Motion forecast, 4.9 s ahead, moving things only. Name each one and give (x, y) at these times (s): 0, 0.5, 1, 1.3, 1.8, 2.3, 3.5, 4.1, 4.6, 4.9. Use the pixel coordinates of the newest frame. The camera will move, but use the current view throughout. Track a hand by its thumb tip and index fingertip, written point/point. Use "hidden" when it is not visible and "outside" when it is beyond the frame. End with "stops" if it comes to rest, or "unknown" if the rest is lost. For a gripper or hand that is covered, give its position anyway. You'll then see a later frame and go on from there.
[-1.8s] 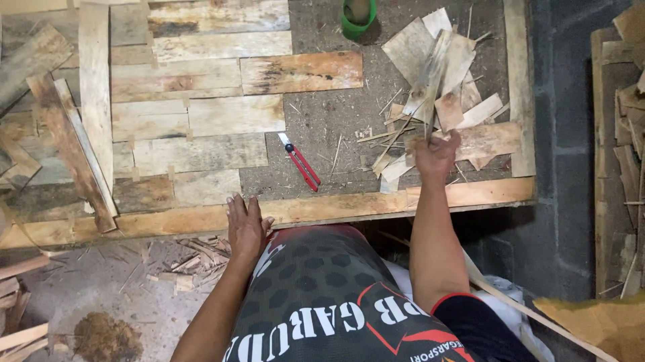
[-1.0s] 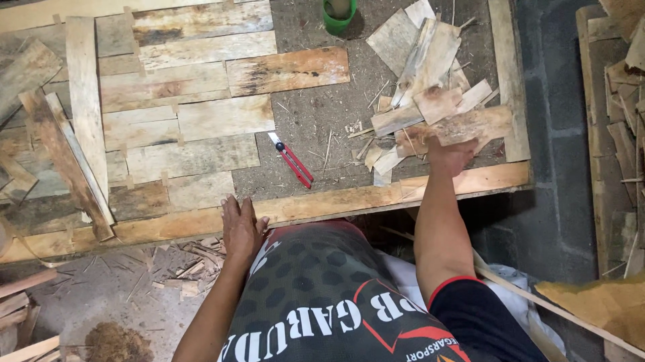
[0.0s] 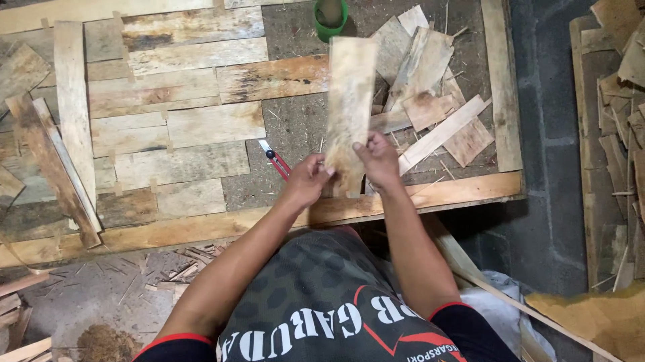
wide veneer strip with brown stain: (350, 116) (324, 131) (337, 135) (338, 130) (338, 132) (331, 134) (326, 118) (163, 175) (60, 150) (60, 150)
long wide grey-brown veneer plank: (464, 133) (462, 128) (469, 122) (478, 90) (536, 64) (414, 106) (358, 75) (172, 142) (79, 126) (79, 126)
left hand: (329, 172)/(325, 161) (314, 179)/(316, 172) (315, 178)/(318, 173) (313, 180)/(317, 173) (319, 179)/(322, 169) (319, 178)/(321, 169) (305, 172)/(307, 171) (156, 221)/(138, 212) (18, 190)/outside (109, 182)/(94, 174)
right hand: (357, 144)/(359, 140) (455, 157)/(495, 121) (499, 138)/(500, 132) (524, 143)/(521, 140) (557, 141)/(559, 145) (419, 177)/(444, 160) (348, 177)/(348, 165) (302, 196)/(310, 172) (324, 200)/(329, 185) (376, 177)/(397, 163)

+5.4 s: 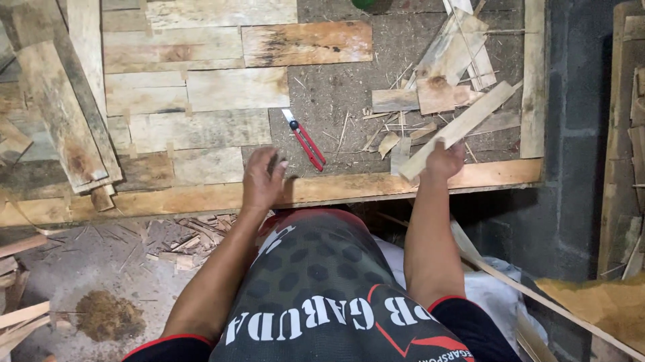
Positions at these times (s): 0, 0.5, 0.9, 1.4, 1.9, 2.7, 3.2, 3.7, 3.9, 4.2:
long narrow pale veneer strip: (457, 131) (416, 95) (362, 80) (368, 86) (389, 104) (380, 94) (380, 96) (391, 89) (412, 43) (398, 59)
broad veneer piece with blue-grey streak: (450, 50) (450, 50) (450, 50) (450, 50) (450, 50) (445, 68) (469, 72) (409, 102) (386, 110) (371, 131)
short veneer strip with dark knot: (401, 100) (401, 100) (401, 100) (431, 113) (384, 114) (371, 114) (372, 114) (380, 114) hidden hidden
left hand: (285, 162)/(278, 147) (384, 166)/(384, 153) (350, 153)/(352, 145) (347, 148)/(350, 138) (364, 154)/(371, 147) (353, 152)/(355, 145) (355, 152)/(355, 146) (366, 152)/(367, 136) (364, 153)/(364, 132) (354, 160)/(353, 145)
right hand: (441, 140)/(453, 137) (404, 129)/(405, 125) (403, 126)/(399, 91) (429, 133)/(432, 114) (381, 160)/(365, 141) (420, 98)/(470, 84) (473, 110)/(477, 89) (405, 149)/(414, 116) (364, 160)/(370, 133) (404, 139)/(401, 122)

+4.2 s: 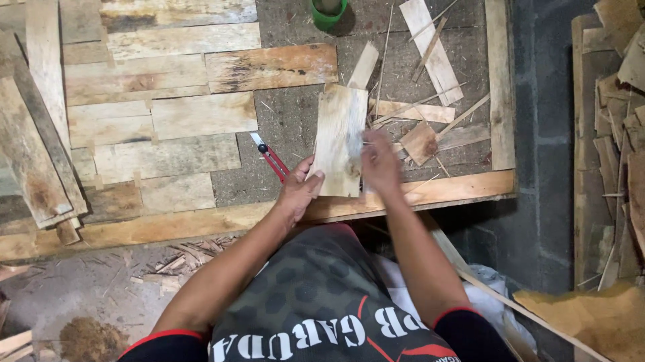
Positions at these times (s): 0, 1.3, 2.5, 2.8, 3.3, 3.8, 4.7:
long narrow pale veneer strip: (363, 66) (349, 76) (336, 80) (336, 78) (343, 76) (352, 81) (369, 84)
broad veneer piece with blue-grey streak: (340, 141) (335, 149) (333, 155) (331, 152) (332, 153) (340, 159) (348, 159)
whitish flat veneer strip: (431, 51) (468, 63) (323, 145) (323, 141) (326, 140) (331, 147) (323, 154)
long narrow grey veneer strip: (453, 138) (453, 138) (453, 138) (454, 124) (462, 99) (493, 112) (337, 151)
left hand: (322, 172)/(322, 156) (312, 181)/(310, 165) (302, 184)/(296, 164) (301, 185)/(296, 165) (305, 185)/(300, 165) (312, 183)/(308, 163) (318, 180)/(317, 164)
right hand: (371, 148)/(367, 131) (480, 109)/(489, 93) (441, 146)/(460, 145) (438, 125)/(473, 125) (479, 89)/(503, 76) (501, 101)/(503, 107) (340, 195)/(337, 191)

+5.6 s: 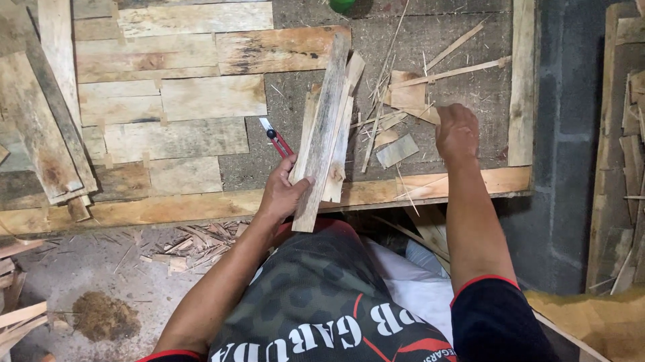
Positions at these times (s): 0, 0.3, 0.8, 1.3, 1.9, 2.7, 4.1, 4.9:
long narrow pale veneer strip: (354, 70) (352, 70) (348, 66) (291, 50) hidden hidden hidden hidden
broad veneer piece with blue-grey streak: (337, 149) (335, 149) (331, 148) (288, 139) (92, 160) hidden hidden hidden
long narrow grey veneer strip: (322, 131) (321, 132) (320, 127) (284, 108) (97, 134) (29, 131) stops
short pale veneer slat: (415, 109) (419, 119) (446, 151) (290, 142) (89, 159) (12, 127) stops
left hand: (311, 180)/(303, 155) (311, 179)/(304, 156) (308, 178)/(301, 152) (266, 178)/(262, 155) (110, 200)/(90, 185) (108, 179)/(69, 157) (284, 225)/(284, 201) (282, 228)/(283, 204)
right hand: (440, 126)/(441, 108) (451, 136)/(448, 127) (458, 176)/(465, 161) (286, 175)/(295, 159) (236, 212)/(239, 196) (325, 195)/(337, 182) (457, 163)/(461, 159) (394, 148)/(397, 126)

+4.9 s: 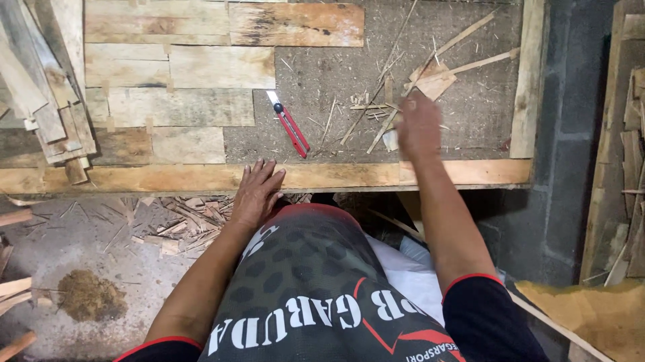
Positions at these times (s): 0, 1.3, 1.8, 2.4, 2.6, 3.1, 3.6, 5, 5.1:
small grey rectangular veneer scrap: (392, 140) (392, 140) (392, 140) (392, 140) (392, 140) (392, 140) (409, 139) (412, 146) (412, 146)
bunch of thin wood splinters: (377, 109) (397, 103) (388, 105) (388, 105) (388, 105) (384, 99) (389, 103) (404, 107) (400, 101)
left hand: (282, 195)/(285, 170) (271, 177)/(269, 164) (279, 142)/(275, 143) (275, 139)/(275, 142) (283, 130)/(284, 134) (307, 150)/(303, 127) (281, 168)/(244, 149) (278, 178)/(246, 146) (285, 182)/(258, 147)
right hand: (395, 123)/(399, 102) (345, 117)/(351, 89) (339, 153)/(340, 129) (333, 154)/(334, 149) (352, 132)/(352, 134) (374, 120)/(375, 96) (334, 124)/(338, 91) (350, 109)/(365, 74) (348, 132)/(355, 95)

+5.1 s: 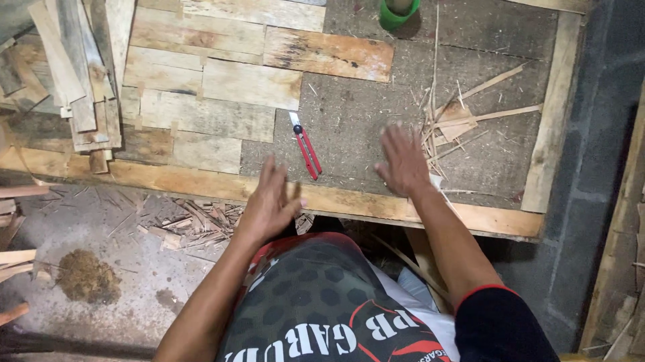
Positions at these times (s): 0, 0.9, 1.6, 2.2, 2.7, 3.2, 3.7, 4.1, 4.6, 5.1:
small grey rectangular veneer scrap: (435, 182) hidden (428, 163) (428, 163) (444, 166) (451, 158) (488, 123) (480, 136) (471, 149) (463, 161)
bunch of thin wood splinters: (431, 141) (434, 127) (430, 132) stops
right hand: (374, 159)/(386, 124) (439, 138)/(471, 135) (437, 150)/(457, 144) (454, 163)/(462, 147) (440, 179)/(436, 162) (464, 160)/(449, 151) (490, 128)/(491, 111) (486, 125)/(483, 122) (470, 126)/(471, 118) (517, 139)/(548, 141)

